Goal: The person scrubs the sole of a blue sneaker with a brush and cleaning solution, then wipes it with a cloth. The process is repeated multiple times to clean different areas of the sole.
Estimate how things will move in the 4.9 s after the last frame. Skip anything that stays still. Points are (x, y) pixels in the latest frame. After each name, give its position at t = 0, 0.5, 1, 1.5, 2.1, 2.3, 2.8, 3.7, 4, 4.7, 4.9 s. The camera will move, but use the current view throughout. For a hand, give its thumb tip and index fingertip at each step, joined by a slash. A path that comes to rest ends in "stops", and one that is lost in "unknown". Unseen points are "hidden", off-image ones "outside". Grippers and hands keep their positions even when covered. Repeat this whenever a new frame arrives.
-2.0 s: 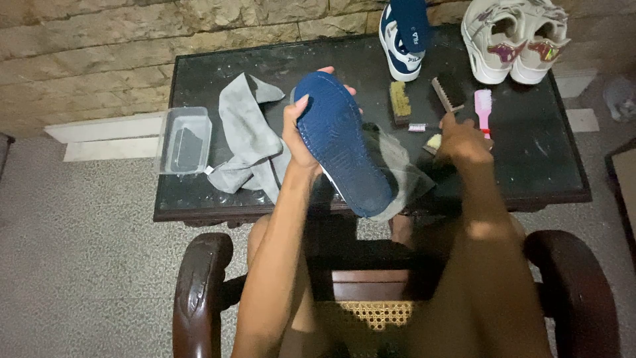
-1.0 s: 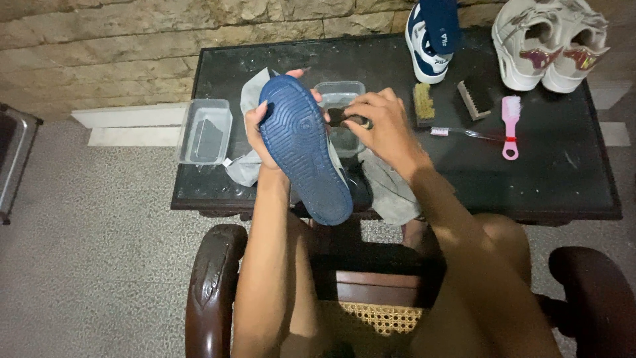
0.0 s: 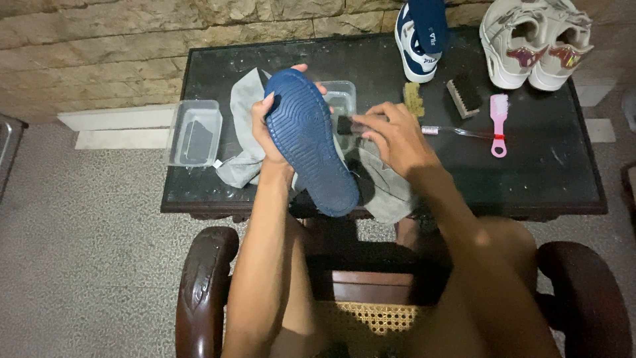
blue and white sneaker: (310, 142) (317, 143) (323, 145) (335, 147) (363, 154) (368, 148) (376, 151) (372, 139) (370, 144) (381, 145) (385, 146)
wooden brush with pale yellow bristles: (358, 126) (360, 119) (368, 128) (377, 122) (390, 115) (371, 136) (378, 136) (379, 139) (377, 137) (410, 116) (416, 123)
left hand: (268, 99)/(303, 67) (277, 98)/(312, 69) (287, 99)/(323, 70) (305, 100)/(341, 69) (365, 94)/(378, 75) (351, 81)/(380, 78) (354, 92)/(369, 92) (350, 75)/(387, 81) (354, 63)/(390, 80) (366, 77)/(391, 70) (369, 77)/(389, 64)
right hand: (366, 131)/(355, 119) (368, 127)/(358, 114) (365, 135)/(360, 119) (376, 124)/(381, 92) (362, 131)/(364, 103) (345, 158)/(342, 138) (347, 152)/(348, 144) (348, 158)/(348, 152) (350, 153)/(350, 147) (377, 114)/(379, 108) (374, 130)/(376, 114)

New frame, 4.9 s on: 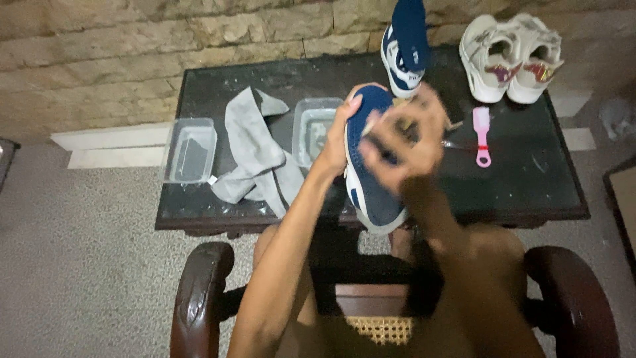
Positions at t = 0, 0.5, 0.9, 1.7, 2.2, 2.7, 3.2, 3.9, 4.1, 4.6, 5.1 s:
blue and white sneaker: (373, 157) (372, 148) (370, 149) (371, 154) (366, 150) (371, 154) (371, 163) (371, 160) (365, 164) (366, 163) (368, 170)
wooden brush with pale yellow bristles: (399, 134) (394, 124) (386, 130) (394, 120) (373, 142) (381, 140) (396, 120) (407, 115) (388, 140) (381, 148) (393, 118)
left hand: (354, 92)/(373, 80) (361, 87)/(378, 78) (356, 86)/(373, 80) (353, 96)/(365, 94) (359, 99)/(369, 98) (356, 93)/(369, 92) (364, 104)/(380, 95) (356, 105)/(379, 94) (351, 105)/(373, 97) (356, 103)/(376, 97) (359, 111)/(383, 105)
right hand: (361, 142)/(361, 126) (363, 130)/(366, 114) (359, 133)/(362, 118) (365, 126)/(369, 111) (346, 152)/(348, 145) (352, 149)/(352, 144) (366, 125)/(370, 117) (369, 125)/(374, 114) (361, 142)/(359, 142) (348, 152)/(352, 145) (359, 122)/(365, 111)

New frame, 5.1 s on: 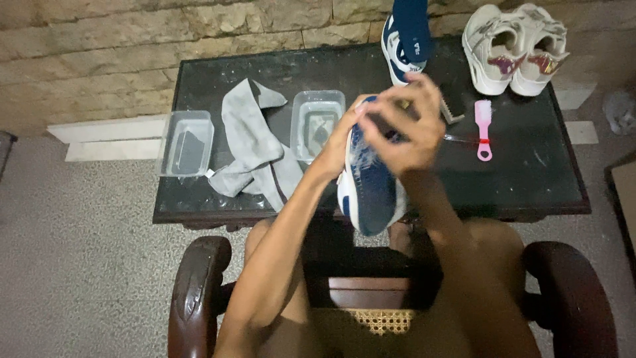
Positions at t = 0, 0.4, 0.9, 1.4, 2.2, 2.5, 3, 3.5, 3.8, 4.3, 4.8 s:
blue and white sneaker: (369, 168) (375, 168) (371, 167) (366, 172) (380, 165) (386, 156) (385, 153) (378, 155) (378, 160) (379, 159) (384, 161)
wooden brush with pale yellow bristles: (396, 115) (394, 126) (386, 129) (387, 134) (414, 114) (417, 114) (412, 108) (381, 130) (388, 127) (391, 128) (412, 100)
left hand: (361, 107)/(385, 101) (364, 108)/(390, 103) (362, 91)/(382, 113) (357, 96)/(389, 118) (380, 113)/(397, 120) (387, 104)/(404, 87) (373, 107)/(380, 86) (369, 116)/(369, 88) (362, 106)/(370, 94) (369, 145)/(381, 99) (381, 98)/(390, 123)
right hand: (361, 118)/(367, 107) (364, 129)/(367, 121) (355, 144)/(357, 136) (355, 156)/(359, 148) (382, 112)/(390, 101) (375, 123)/(385, 113) (382, 114)/(385, 90) (355, 143)/(354, 128) (363, 141)/(362, 129) (362, 137)/(363, 127) (379, 102)/(381, 89)

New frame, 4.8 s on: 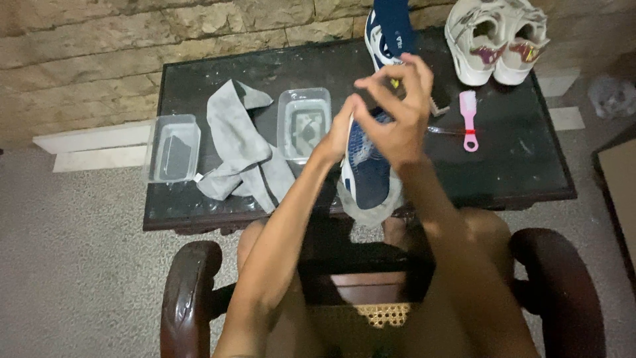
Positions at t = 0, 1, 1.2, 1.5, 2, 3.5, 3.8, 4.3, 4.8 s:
wooden brush with pale yellow bristles: (389, 92) (367, 119) (386, 94) (383, 101) (376, 118) (365, 135) (381, 108) (382, 102) (352, 151)
left hand: (361, 92)/(372, 117) (343, 147)/(368, 109) (348, 157)/(363, 106) (363, 148)/(372, 116) (370, 135)/(366, 100) (339, 169)/(366, 102) (373, 115)/(380, 100) (353, 104)/(371, 99) (354, 98)/(364, 119)
right hand: (356, 96)/(357, 83) (338, 132)/(339, 124) (353, 104)/(353, 91) (350, 114)/(350, 104) (347, 132)/(347, 126) (334, 149)/(338, 146) (346, 112)/(348, 109) (354, 104)/(351, 96) (324, 167)/(323, 165)

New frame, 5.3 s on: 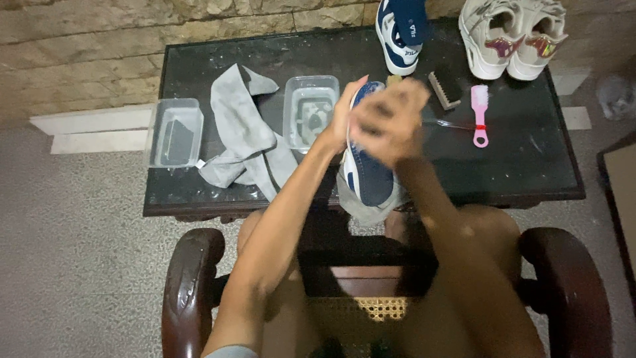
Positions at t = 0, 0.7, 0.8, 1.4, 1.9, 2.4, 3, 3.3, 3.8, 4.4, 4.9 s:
blue and white sneaker: (371, 146) (367, 151) (369, 146) (368, 145) (365, 149) (369, 149) (370, 147) (369, 149) (376, 155) (376, 152) (383, 156)
wooden brush with pale yellow bristles: (385, 111) (359, 153) (379, 120) (395, 115) (376, 142) (402, 105) (380, 127) (365, 138) (407, 95) (372, 131) (389, 105)
left hand: (367, 104)/(370, 90) (358, 87)/(365, 108) (360, 96)/(363, 97) (363, 76)/(372, 95) (356, 70)/(365, 87) (358, 83)/(371, 95) (361, 87)/(373, 99) (365, 87)/(377, 106) (366, 97)/(376, 100) (399, 109)/(402, 90) (381, 109)/(387, 94)
right hand: (350, 117)/(352, 116) (331, 165)/(330, 165) (351, 123)/(352, 122) (359, 117)/(362, 119) (347, 138)/(348, 137) (376, 91)/(374, 89) (353, 128)/(355, 131) (331, 149)/(333, 150) (377, 87)/(380, 84) (340, 135)/(336, 130) (357, 106)/(360, 100)

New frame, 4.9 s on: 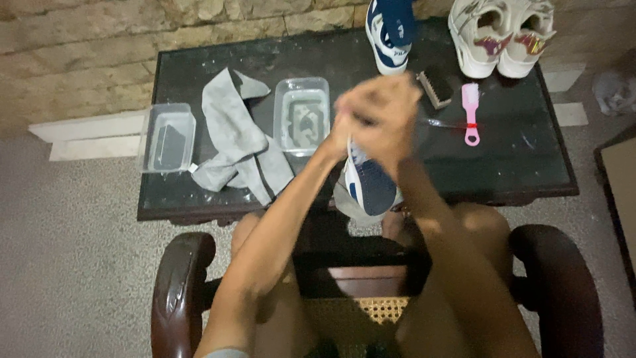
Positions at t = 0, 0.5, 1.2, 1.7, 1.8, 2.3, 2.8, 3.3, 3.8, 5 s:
blue and white sneaker: (372, 157) (373, 162) (373, 152) (376, 148) (376, 145) (350, 131) (342, 130) (339, 161) (357, 160) (357, 149)
wooden brush with pale yellow bristles: (374, 106) (396, 86) (431, 115) (410, 118) (408, 113) (417, 139) (417, 139) (417, 139) hidden hidden
dark grey cloth: (364, 212) (364, 212) (364, 212) (364, 212) (364, 212) (364, 212) (395, 99) (338, 103) (375, 123) (417, 102)
left hand: (367, 110)/(374, 95) (366, 105)/(381, 108) (359, 86)/(376, 95) (395, 113)/(366, 88) (396, 108)/(364, 84) (320, 74)/(347, 61) (314, 73)/(346, 55) (331, 91)/(349, 72) (355, 110)/(379, 93) (333, 84)/(367, 65)
right hand: (343, 108)/(346, 102) (371, 79)/(363, 72) (463, 97)/(446, 97) (429, 112)/(433, 103) (430, 105)/(429, 94) (389, 140)/(383, 138) (433, 78)/(462, 76) (320, 140)/(347, 113) (419, 83)/(429, 75) (462, 103)/(467, 90)

